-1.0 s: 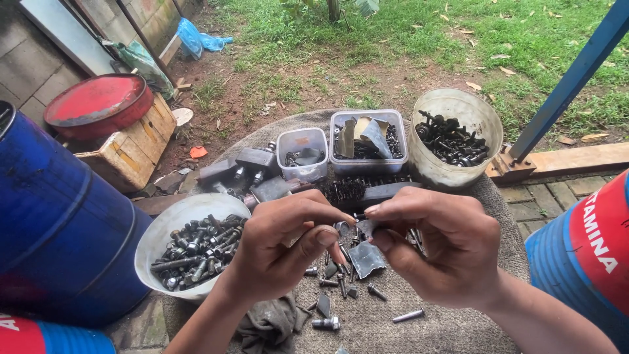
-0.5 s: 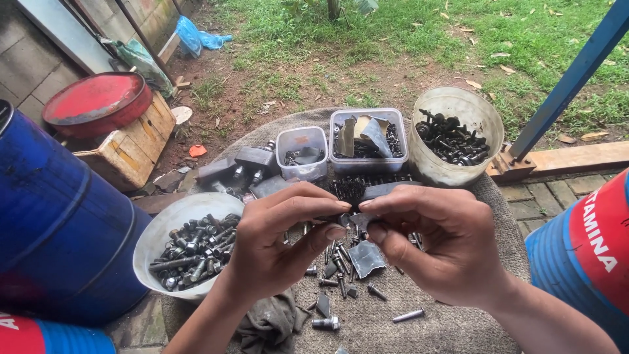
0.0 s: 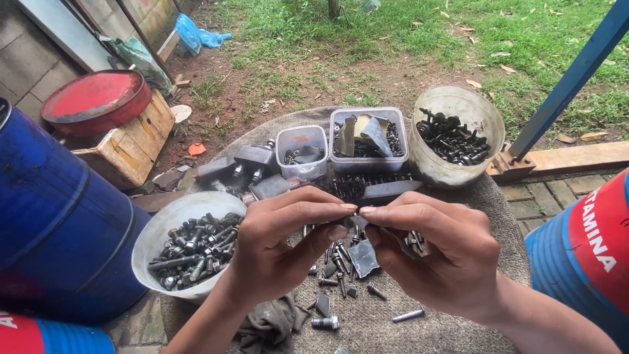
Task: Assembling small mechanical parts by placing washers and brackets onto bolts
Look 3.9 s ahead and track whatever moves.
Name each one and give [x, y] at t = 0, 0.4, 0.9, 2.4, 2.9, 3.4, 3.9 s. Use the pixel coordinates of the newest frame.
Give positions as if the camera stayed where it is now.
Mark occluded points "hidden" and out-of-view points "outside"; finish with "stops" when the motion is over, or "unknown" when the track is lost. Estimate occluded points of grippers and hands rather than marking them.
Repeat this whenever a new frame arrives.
small gray piece of sandpaper: [368, 223] [393, 246] stops

